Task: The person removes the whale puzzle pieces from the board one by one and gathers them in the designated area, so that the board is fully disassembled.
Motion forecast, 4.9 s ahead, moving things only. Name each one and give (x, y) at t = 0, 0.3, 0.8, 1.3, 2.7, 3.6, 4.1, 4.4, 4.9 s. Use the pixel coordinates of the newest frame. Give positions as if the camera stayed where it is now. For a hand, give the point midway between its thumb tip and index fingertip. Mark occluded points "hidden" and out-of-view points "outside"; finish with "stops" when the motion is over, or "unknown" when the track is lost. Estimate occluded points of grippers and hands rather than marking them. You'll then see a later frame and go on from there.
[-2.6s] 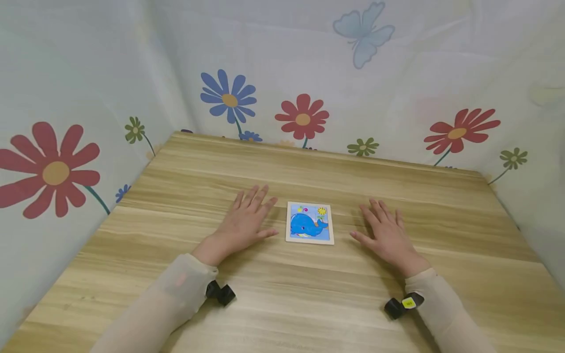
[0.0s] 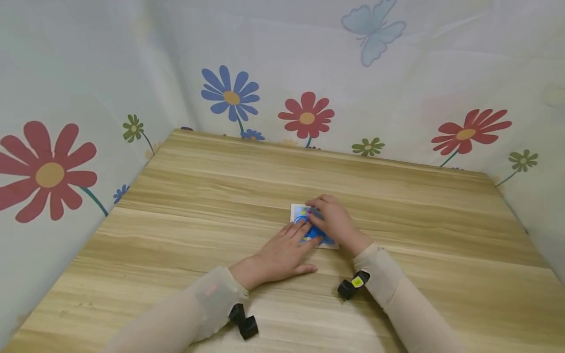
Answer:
light blue corner puzzle piece: (298, 212) (298, 212) (299, 211) (299, 211) (317, 202) (344, 212) (347, 218) stops
right hand: (301, 209) (299, 209) (298, 209) (299, 210) (316, 195) (340, 204) (342, 210) stops

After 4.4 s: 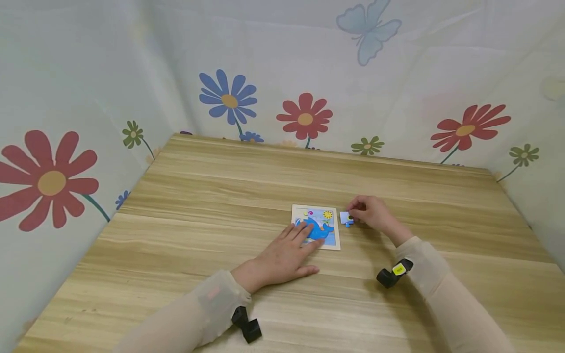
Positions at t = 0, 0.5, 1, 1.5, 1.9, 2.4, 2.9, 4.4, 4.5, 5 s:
right hand: (342, 211) (340, 211) (338, 209) (323, 206) (314, 207) (307, 210) (303, 212) (305, 210) (305, 209) (308, 206)

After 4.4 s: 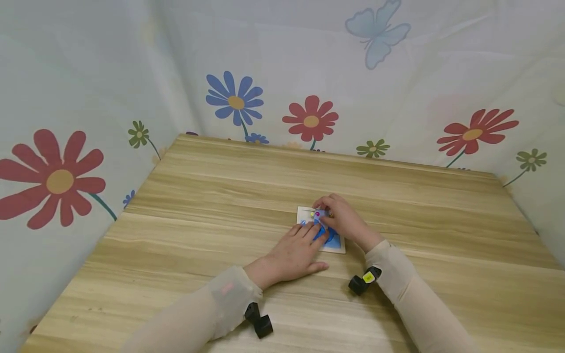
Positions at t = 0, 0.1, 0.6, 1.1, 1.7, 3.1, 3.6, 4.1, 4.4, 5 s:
puzzle piece with pink balloon: (318, 214) (318, 213) (318, 214) (334, 208) (355, 213) (366, 222) stops
right hand: (310, 212) (310, 211) (313, 208) (328, 202) (346, 206) (356, 215) (356, 214) (356, 214) (350, 210) (332, 215)

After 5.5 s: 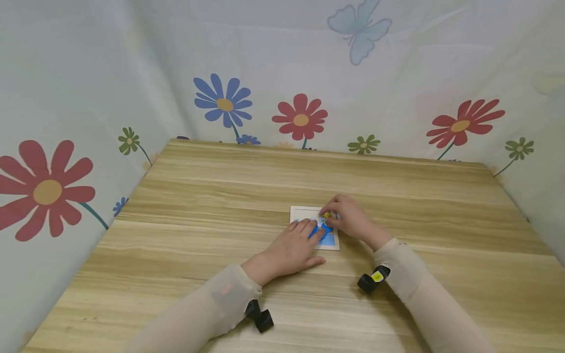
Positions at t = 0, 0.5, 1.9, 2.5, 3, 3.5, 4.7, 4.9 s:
puzzle piece with yellow sun: (328, 215) (327, 215) (330, 214) (348, 210) (365, 215) (374, 219) stops
right hand: (316, 217) (316, 217) (321, 206) (339, 202) (354, 206) (363, 210) stops

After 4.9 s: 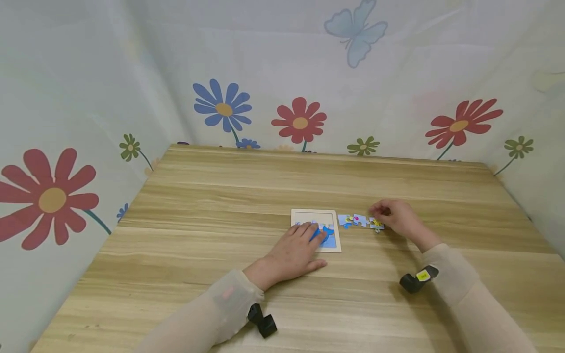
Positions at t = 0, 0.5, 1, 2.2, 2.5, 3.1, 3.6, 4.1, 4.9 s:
right hand: (365, 213) (360, 210) (349, 212) (318, 224) (318, 225) (318, 225) (318, 223) (319, 223) (330, 220)

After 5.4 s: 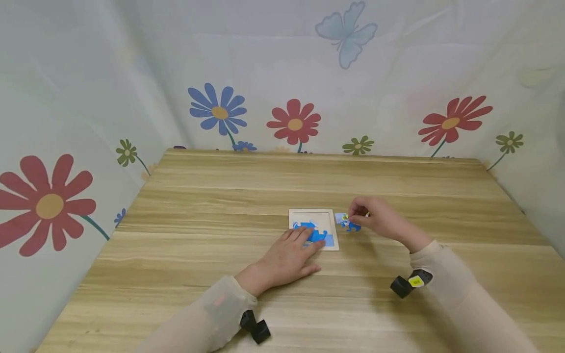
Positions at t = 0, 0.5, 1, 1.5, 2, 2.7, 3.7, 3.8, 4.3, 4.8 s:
whale tail puzzle piece: (352, 227) (368, 232) (376, 236) (379, 237) stops
right hand: (343, 219) (357, 224) (365, 229) (367, 229) (366, 228) (363, 223) (330, 216) (328, 216) (314, 221) (306, 222)

